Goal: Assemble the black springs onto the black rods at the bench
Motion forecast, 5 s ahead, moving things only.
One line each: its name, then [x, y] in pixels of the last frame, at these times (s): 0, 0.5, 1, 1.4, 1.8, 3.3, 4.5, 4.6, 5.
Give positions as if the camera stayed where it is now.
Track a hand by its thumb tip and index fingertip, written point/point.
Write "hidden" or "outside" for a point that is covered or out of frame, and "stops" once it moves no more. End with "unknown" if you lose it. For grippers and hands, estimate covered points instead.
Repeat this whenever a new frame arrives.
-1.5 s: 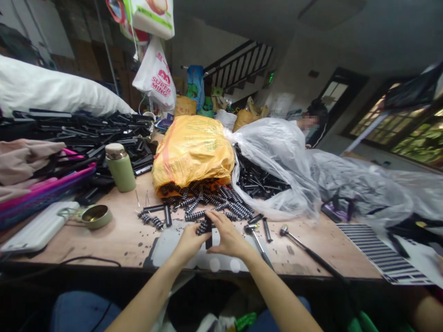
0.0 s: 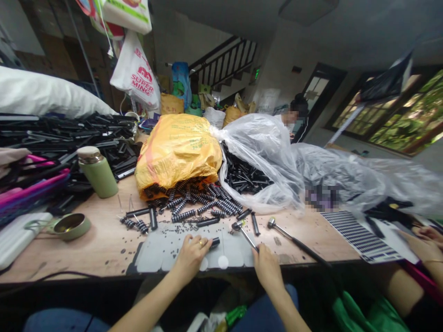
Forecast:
small hammer with black grip and yellow-marked head: [259, 252] [239, 261] [231, 258] [256, 248] [258, 252] stops
black plastic rod: [153, 218] [153, 218] [153, 218] [153, 218] [154, 215] [223, 250] [225, 245] [230, 247] [225, 249]
left hand: [202, 249]/[214, 241] [222, 263]/[219, 239] [212, 254]/[220, 244] [138, 225]/[132, 218] [134, 211]/[139, 212] [177, 190]/[179, 188] [199, 245]/[201, 230] [192, 252]/[195, 239] [210, 231]/[210, 226]
right hand: [256, 251]/[254, 256] [238, 258]/[236, 270] [227, 256]/[227, 267] [237, 233]/[239, 234] [155, 227]/[154, 229] [219, 259]/[227, 233] [217, 260]/[234, 224] [223, 262]/[238, 228] [215, 268]/[232, 229]

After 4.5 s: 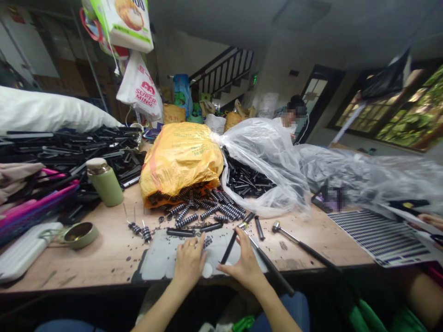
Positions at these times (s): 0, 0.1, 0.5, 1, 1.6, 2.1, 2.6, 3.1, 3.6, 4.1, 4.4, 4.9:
small hammer with black grip and yellow-marked head: [264, 258] [264, 258] [264, 258] [264, 258] [264, 258] [264, 256] [256, 271] [242, 273] [230, 276] [258, 254] [259, 256] [260, 258]
black ribbed spring: [199, 244] [202, 251] [208, 243] [208, 254] [210, 256] [216, 249] [216, 246] [213, 250] [211, 250] hidden hidden hidden
black plastic rod: [228, 249] [233, 252] [228, 254] [213, 253] [214, 254] [218, 248] [217, 245] [213, 250] [211, 250] hidden hidden hidden
black plastic rod: [248, 219] [248, 219] [248, 219] [248, 219] [248, 219] [248, 219] [248, 219] [248, 219] [248, 219] [248, 219] [244, 219] [237, 220]
left hand: [202, 250]/[204, 235] [195, 257]/[198, 244] [212, 235]/[212, 230] [212, 231]/[216, 233] [217, 233]/[220, 239] [213, 254]/[223, 246] [210, 252]/[221, 243] [227, 262]/[224, 242] [225, 263]/[225, 243] [198, 216]/[197, 216] [199, 217]/[196, 216] [206, 220]/[206, 219]
right hand: [221, 265]/[236, 228] [227, 267]/[241, 231] [219, 274]/[235, 233] [206, 286]/[216, 230] [205, 279]/[218, 231] [259, 250]/[262, 248] [255, 268]/[250, 277] [241, 266]/[235, 274] [230, 273]/[231, 284] [253, 241]/[253, 241] [243, 218]/[245, 216] [242, 215]/[237, 214]

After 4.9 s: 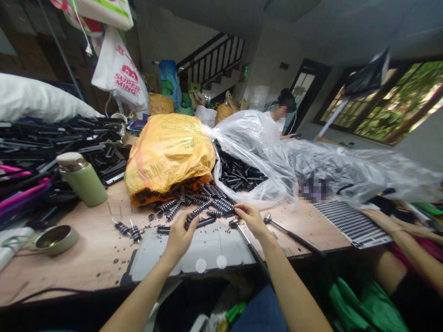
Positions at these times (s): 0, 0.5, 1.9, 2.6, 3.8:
small hammer with black grip and yellow-marked head: [253, 250] [253, 250] [253, 250] [246, 267] [247, 244]
black ribbed spring: [190, 219] [199, 226] [210, 245] [210, 247] [204, 264]
black plastic rod: [230, 214] [209, 240] [212, 243] [211, 246] [204, 265]
left hand: [198, 217]/[198, 216] [210, 227]/[206, 230] [213, 247]/[216, 232] [207, 253]/[215, 242] [181, 222]/[181, 217]
right hand: [234, 209]/[230, 208] [206, 259]/[209, 215] [203, 267]/[210, 230] [242, 258]/[241, 272] [242, 239]/[245, 246]

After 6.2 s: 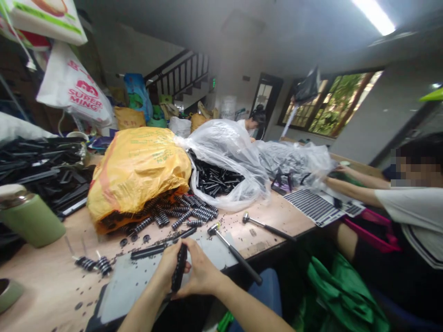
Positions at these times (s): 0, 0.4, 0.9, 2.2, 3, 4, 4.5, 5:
black ribbed spring: [178, 270] [192, 257] [189, 261] [172, 282] [168, 297] hidden hidden hidden
black plastic rod: [182, 266] [195, 256] [190, 260] [172, 283] [168, 298] hidden hidden hidden
black ribbed spring: hidden hidden hidden hidden [145, 233] [171, 257] [118, 278] [111, 283]
left hand: [185, 238]/[185, 247] [196, 258]/[198, 248] [185, 263]/[194, 253] [132, 229]/[135, 232] [137, 245]/[137, 247] [178, 256]/[179, 250] [128, 266]/[131, 260] [119, 275]/[123, 261]
right hand: [174, 301]/[180, 241] [187, 275]/[195, 238] [232, 245]/[232, 251] [228, 229]/[232, 230] [175, 289]/[176, 277] [189, 198]/[188, 197] [140, 244]/[136, 240] [124, 266]/[114, 264]

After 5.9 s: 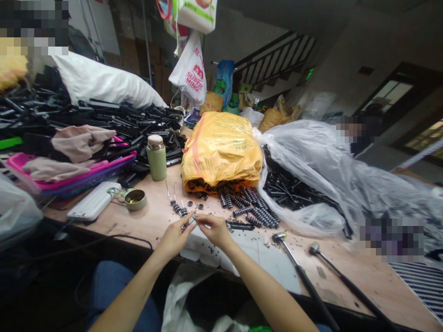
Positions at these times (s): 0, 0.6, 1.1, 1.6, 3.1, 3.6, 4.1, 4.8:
black ribbed spring: [187, 224] [190, 222] [195, 225] [178, 220] [234, 235] [235, 236] [241, 241] [249, 260]
black plastic rod: hidden hidden hidden hidden hidden hidden [271, 216] [253, 256]
left hand: [194, 223]/[195, 212] [197, 220]/[196, 212] [203, 223]/[202, 214] [188, 216]/[186, 213] [237, 237]/[238, 226] [238, 238]/[238, 228] [249, 228]/[245, 220] [257, 238]/[254, 232]
right hand: [198, 225]/[194, 220] [199, 215]/[195, 210] [207, 221]/[200, 215] [192, 204]/[187, 202] [271, 189]/[284, 186] unknown

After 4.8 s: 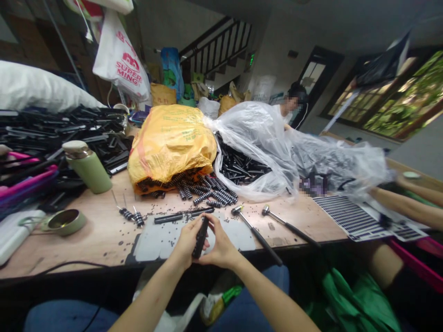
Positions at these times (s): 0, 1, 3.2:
small hammer with black grip and yellow-marked head: [255, 232] [245, 254] [251, 229]
black ribbed spring: [199, 241] [209, 232] hidden
black plastic rod: [203, 236] [211, 231] hidden
left hand: [204, 219]/[206, 215] [206, 237]/[216, 230] unknown
right hand: [198, 261]/[205, 215] [244, 246]/[244, 258] [186, 208]/[188, 209]

